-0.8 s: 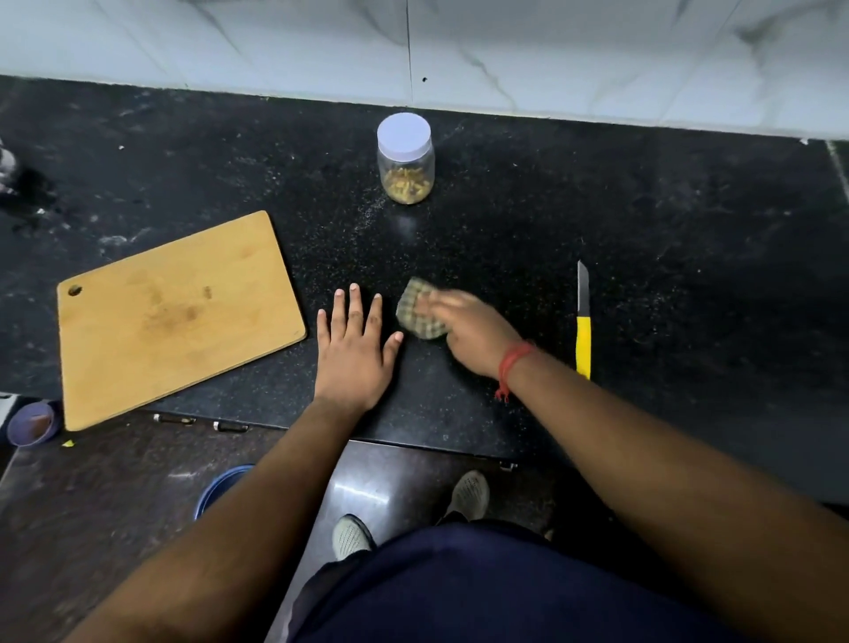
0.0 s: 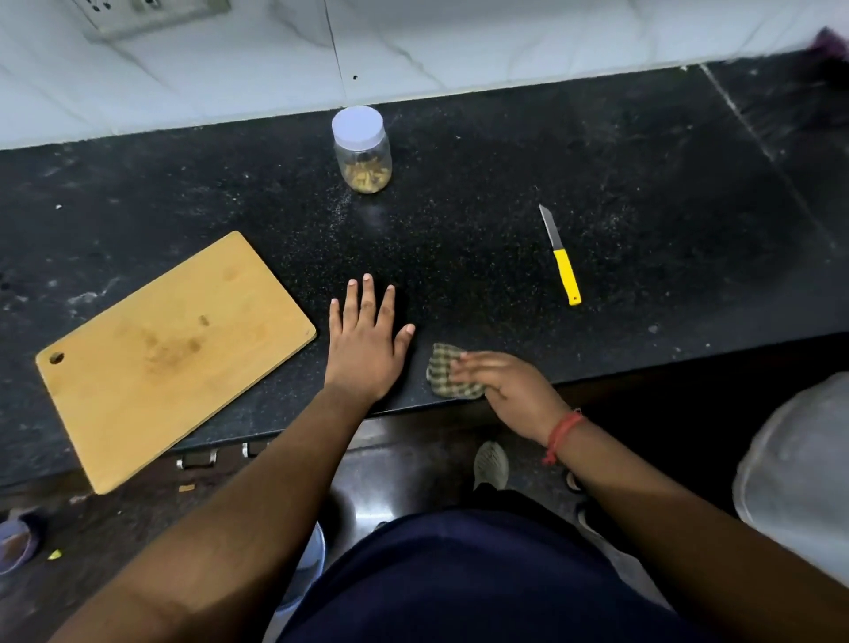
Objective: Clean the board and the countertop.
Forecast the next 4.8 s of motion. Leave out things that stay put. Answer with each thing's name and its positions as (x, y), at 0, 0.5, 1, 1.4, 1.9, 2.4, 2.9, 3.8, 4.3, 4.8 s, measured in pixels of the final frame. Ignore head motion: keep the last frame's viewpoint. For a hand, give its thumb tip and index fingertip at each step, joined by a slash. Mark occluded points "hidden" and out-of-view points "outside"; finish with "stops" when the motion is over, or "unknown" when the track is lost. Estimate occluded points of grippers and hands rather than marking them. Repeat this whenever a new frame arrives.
green checkered cloth: (454, 371) (496, 355) (498, 205) (452, 215) (423, 339) (331, 402) (356, 328) (472, 115) (472, 126) (475, 137)
left hand: (407, 324)/(385, 286) (440, 339)/(426, 296) (441, 285)/(418, 251) (427, 276)/(398, 248) (378, 321)/(350, 292) (262, 388)/(233, 355) (274, 355)/(252, 314) (426, 206)/(400, 179) (394, 224)/(366, 199) (268, 300)/(234, 272)
right hand: (497, 389)/(455, 381) (533, 396)/(500, 364) (529, 215)/(516, 192) (488, 236)/(459, 211) (461, 357)/(422, 340) (355, 409)/(322, 391) (360, 338)/(351, 316) (472, 134)/(471, 104) (439, 161)/(455, 133) (314, 266)/(333, 223)

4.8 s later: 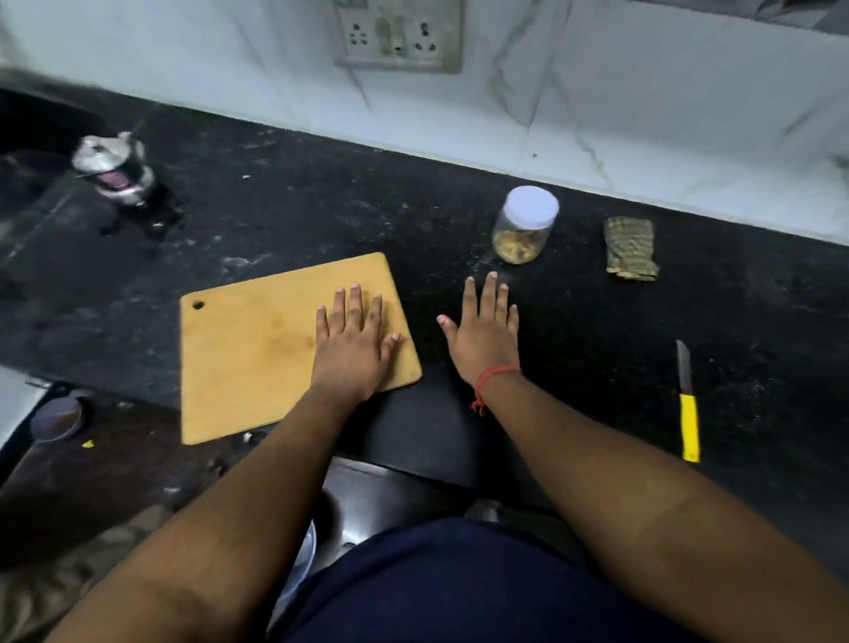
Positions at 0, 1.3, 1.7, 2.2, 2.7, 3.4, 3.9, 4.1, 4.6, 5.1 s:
wooden cutting board: (295, 342) (449, 358) (530, 381) (534, 388) stops
yellow-handled knife: (687, 400) (687, 400) (687, 400) (687, 400) (687, 400) (687, 400) (687, 397) (686, 387) (604, 374) (602, 396)
left hand: (394, 332)/(373, 294) (376, 318)/(354, 304) (464, 332)/(434, 317) (461, 345)/(431, 330) (464, 349)/(437, 333) (508, 326)/(491, 290) (542, 330)/(527, 291) (539, 327)/(523, 288) (520, 319)/(502, 284) (515, 253)/(489, 223)
right hand: (444, 316)/(475, 282) (518, 362)/(558, 348) (599, 393)/(630, 388) (604, 401)/(633, 397) (603, 408)/(630, 411) (633, 353)/(657, 345) (686, 402)/(691, 385) (679, 385)/(688, 375) (603, 373)/(607, 361) (564, 265)/(580, 246)

